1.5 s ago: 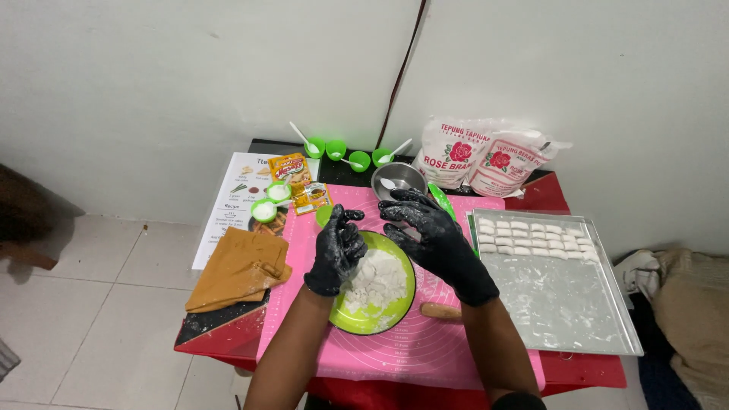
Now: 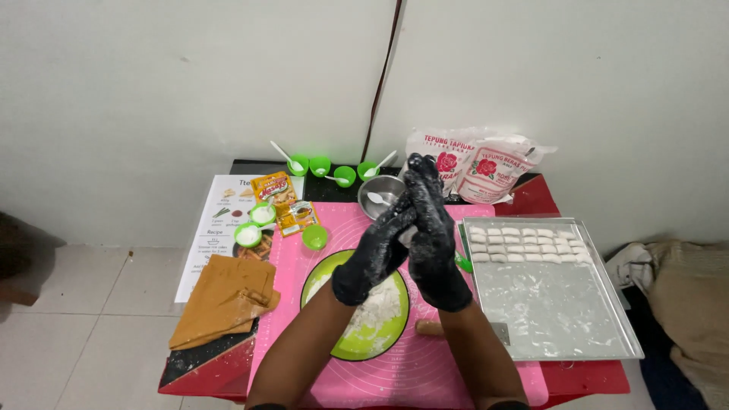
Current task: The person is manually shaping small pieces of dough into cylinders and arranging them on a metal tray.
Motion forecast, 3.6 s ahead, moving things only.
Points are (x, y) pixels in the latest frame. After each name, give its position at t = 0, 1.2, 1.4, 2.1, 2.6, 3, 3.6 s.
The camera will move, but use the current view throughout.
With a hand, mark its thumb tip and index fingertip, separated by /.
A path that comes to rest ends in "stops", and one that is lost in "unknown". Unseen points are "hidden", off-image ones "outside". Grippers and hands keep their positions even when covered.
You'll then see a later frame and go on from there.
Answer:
left hand: (410, 214)/(417, 188) (404, 191)/(426, 191) (412, 195)/(429, 192) (433, 216)/(428, 196) (397, 211)/(407, 206) (401, 209)/(416, 211) (381, 189)/(394, 174)
right hand: (410, 211)/(408, 178) (415, 212)/(420, 187) (442, 227)/(441, 201) (395, 217)/(397, 168) (379, 213)/(365, 193) (416, 218)/(415, 186) (479, 256)/(448, 194)

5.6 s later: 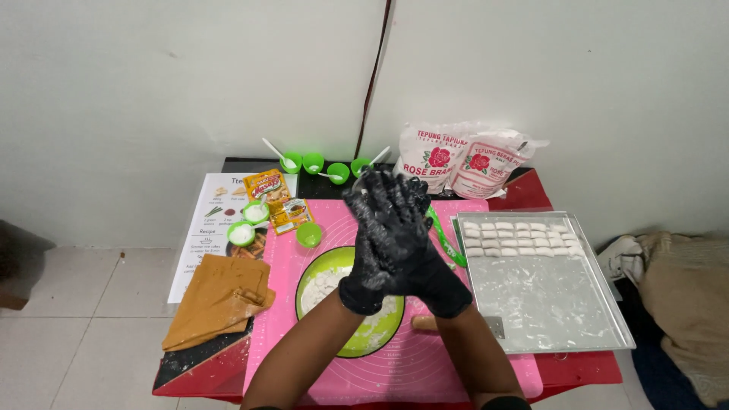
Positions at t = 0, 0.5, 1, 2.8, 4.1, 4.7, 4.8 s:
wooden-handled metal scraper: (431, 323) (431, 323) (431, 323) (431, 323) (431, 323) (442, 327) (443, 309)
left hand: (421, 211)/(392, 180) (415, 197)/(381, 183) (347, 286)/(346, 202) (365, 225)/(357, 208) (354, 203)/(343, 168) stops
right hand: (369, 224)/(363, 183) (408, 247)/(405, 213) (383, 230)/(379, 176) (362, 232)/(360, 207) (441, 295)/(435, 276) (449, 328)/(441, 306) (447, 314)/(443, 289)

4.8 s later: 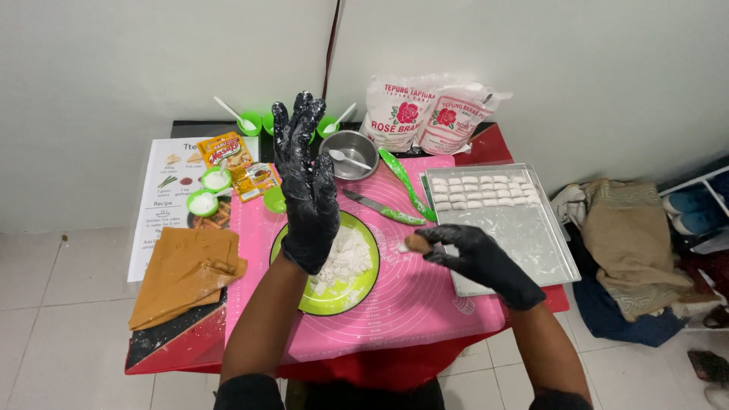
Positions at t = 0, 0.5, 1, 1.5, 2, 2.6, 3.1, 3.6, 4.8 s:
wooden-handled metal scraper: (421, 245) (417, 229) (418, 233) (436, 223) (435, 226) (449, 218) (417, 283) (432, 281) (432, 281)
small white dough cylinder: (404, 247) (404, 247) (404, 247) (404, 247) (404, 247) (404, 247) (404, 247) (405, 245) (447, 203)
right hand: (420, 261)/(416, 238) (409, 241)/(416, 227) (410, 241)/(417, 233) (434, 228)/(438, 219) (431, 230)/(435, 223) (435, 233)/(440, 219) (421, 284)/(411, 263) (409, 255)/(399, 240) (460, 222)/(460, 208)

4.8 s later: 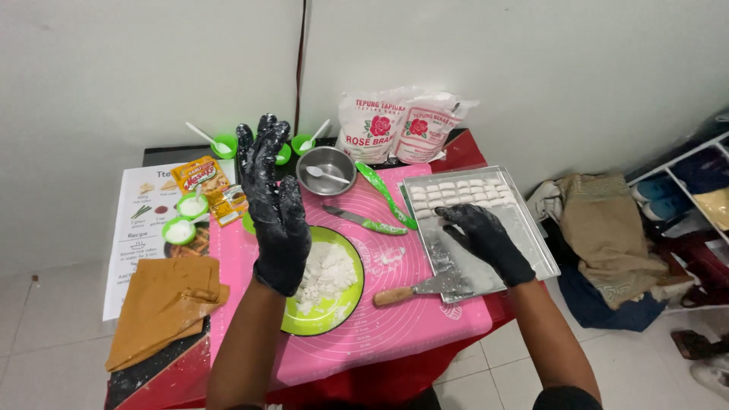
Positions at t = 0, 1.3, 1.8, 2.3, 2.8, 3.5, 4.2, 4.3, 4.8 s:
left hand: (288, 175)/(279, 133) (280, 176)/(275, 131) (282, 175)/(279, 132) (272, 176)/(269, 133) (270, 180)/(270, 135) (259, 183)/(274, 143) (259, 176)/(261, 142) (260, 173)/(249, 142) (257, 180)/(277, 142)
right hand: (440, 230)/(439, 216) (430, 228)/(426, 214) (417, 238)/(416, 225) (403, 262)/(396, 253) (386, 277)/(374, 269) (357, 268)/(353, 255) (318, 264)/(314, 248) (318, 264)/(314, 249) (338, 266)/(332, 256)

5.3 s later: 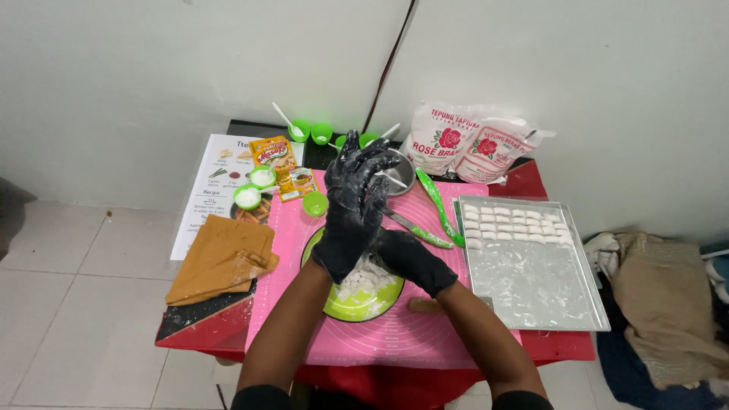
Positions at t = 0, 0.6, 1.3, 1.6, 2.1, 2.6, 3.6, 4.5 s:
left hand: (382, 178)/(395, 161) (376, 226)/(376, 212) (381, 273)/(382, 249) (379, 273)/(379, 250) (378, 272)/(380, 251) (376, 270)/(377, 248) (368, 214)/(362, 200) (380, 228)/(373, 204)
right hand: (371, 255)/(374, 244) (374, 257)/(372, 251) (404, 251)/(392, 228) (400, 254)/(391, 234) (404, 251)/(396, 232) (406, 249)/(398, 227) (359, 235)/(359, 199) (375, 229)/(374, 206)

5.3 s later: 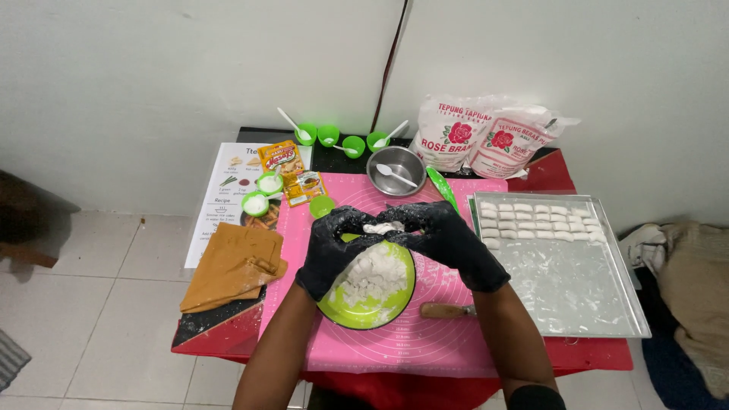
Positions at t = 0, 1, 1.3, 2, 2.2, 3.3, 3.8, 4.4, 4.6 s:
small white dough lump: (383, 228) (385, 226) (380, 224) (356, 204) (363, 206) (372, 214) (376, 227) hidden hidden
left hand: (382, 237)/(373, 221) (378, 235)/(376, 220) (373, 231)/(371, 217) (364, 211)/(359, 193) (356, 202)/(361, 193) (368, 214)/(366, 193) (375, 229)/(375, 202) (377, 217)/(376, 204) (373, 217)/(374, 205)
right hand: (382, 239)/(380, 216) (388, 234)/(387, 214) (386, 233)/(384, 214) (367, 259)/(365, 246) (365, 262)/(360, 248) (382, 231)/(380, 207) (384, 233)/(380, 222) (377, 240)/(377, 220) (380, 234)/(379, 212)

